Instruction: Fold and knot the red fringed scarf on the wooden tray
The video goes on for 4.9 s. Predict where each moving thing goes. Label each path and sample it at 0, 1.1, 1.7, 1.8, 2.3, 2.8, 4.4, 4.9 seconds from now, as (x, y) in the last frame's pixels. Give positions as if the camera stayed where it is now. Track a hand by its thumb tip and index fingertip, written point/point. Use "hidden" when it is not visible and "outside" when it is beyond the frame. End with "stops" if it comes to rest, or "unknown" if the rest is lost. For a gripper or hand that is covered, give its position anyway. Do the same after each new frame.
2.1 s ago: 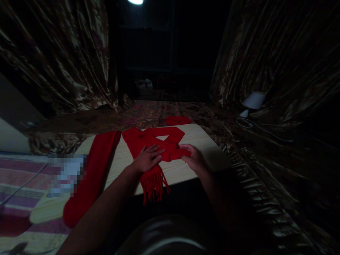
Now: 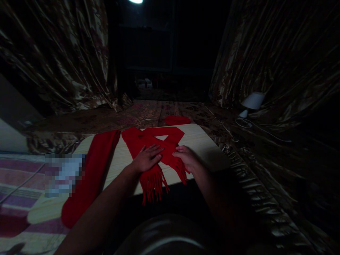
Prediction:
right hand: (173, 154)/(176, 149) (190, 165)/(188, 166) (177, 171)/(178, 167) (177, 171)/(178, 165) (177, 171)/(177, 169) (167, 158)/(165, 148) (192, 136)/(190, 140) (190, 137)/(189, 140)

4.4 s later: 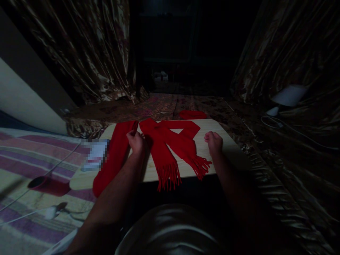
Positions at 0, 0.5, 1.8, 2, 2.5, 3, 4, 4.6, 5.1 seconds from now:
red fringed scarf: (174, 139) (174, 139) (174, 139) (174, 139) (176, 138) (176, 138) (170, 136) (165, 131) (158, 135)
left hand: (139, 132)/(143, 128) (158, 140)/(159, 136) (159, 140)/(160, 140) (159, 139)/(160, 138) (170, 148)/(173, 140) (171, 148)/(174, 139) (153, 138)/(148, 134) (144, 134)/(145, 131) unknown
right hand: (209, 131)/(207, 135) (207, 132)/(205, 136) (205, 134)/(204, 137) (200, 136)/(199, 138) (189, 145)/(187, 143) (185, 144)/(183, 140) (171, 149)/(170, 144) (158, 146)/(156, 145) (154, 135)/(146, 133)

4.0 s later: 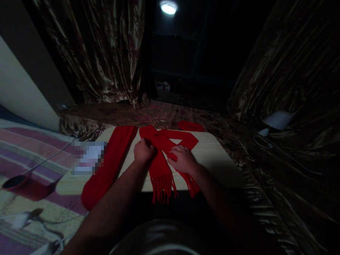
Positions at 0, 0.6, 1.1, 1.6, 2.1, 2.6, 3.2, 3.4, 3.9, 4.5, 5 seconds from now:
red fringed scarf: (168, 145) (163, 140) (157, 143) (156, 138) (165, 140) (172, 147) (172, 147) (172, 147) (171, 148) stops
left hand: (152, 146)/(146, 141) (143, 141)/(144, 138) unknown
right hand: (169, 159)/(168, 154) (155, 155)/(153, 153) (154, 144)/(146, 141) unknown

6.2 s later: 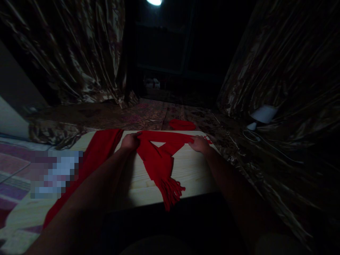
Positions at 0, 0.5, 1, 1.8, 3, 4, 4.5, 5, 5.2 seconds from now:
left hand: (138, 140)/(141, 133) (142, 141)/(144, 132) (144, 142)/(146, 136) stops
right hand: (189, 143)/(191, 138) (184, 144)/(181, 143) (182, 143)/(181, 143) (184, 143)/(182, 140) (184, 142)/(183, 141) (204, 137)/(203, 134) (181, 142)/(181, 140) stops

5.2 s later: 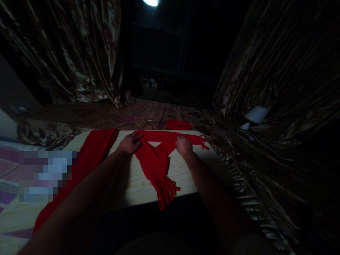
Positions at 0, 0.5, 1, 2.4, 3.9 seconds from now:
left hand: (141, 142)/(142, 136) (141, 142)/(142, 136) (136, 145)/(130, 135) (137, 153)/(136, 147) (134, 154)/(137, 148)
right hand: (178, 141)/(178, 140) (212, 140)/(207, 138) (196, 142)/(195, 137) (178, 147)/(177, 146) (181, 146)/(180, 147)

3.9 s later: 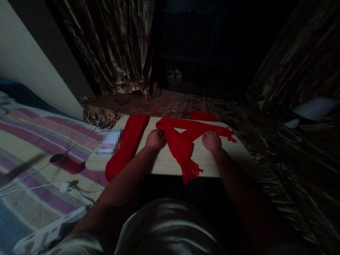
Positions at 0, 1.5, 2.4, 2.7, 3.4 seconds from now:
left hand: (162, 136)/(164, 133) (162, 136)/(164, 133) (163, 136)/(164, 132) (163, 136)/(164, 133) (173, 142)/(173, 135)
right hand: (205, 135)/(204, 136) (206, 136)/(206, 135) (205, 136)/(205, 134) (203, 137)/(203, 133) (201, 128)/(205, 117)

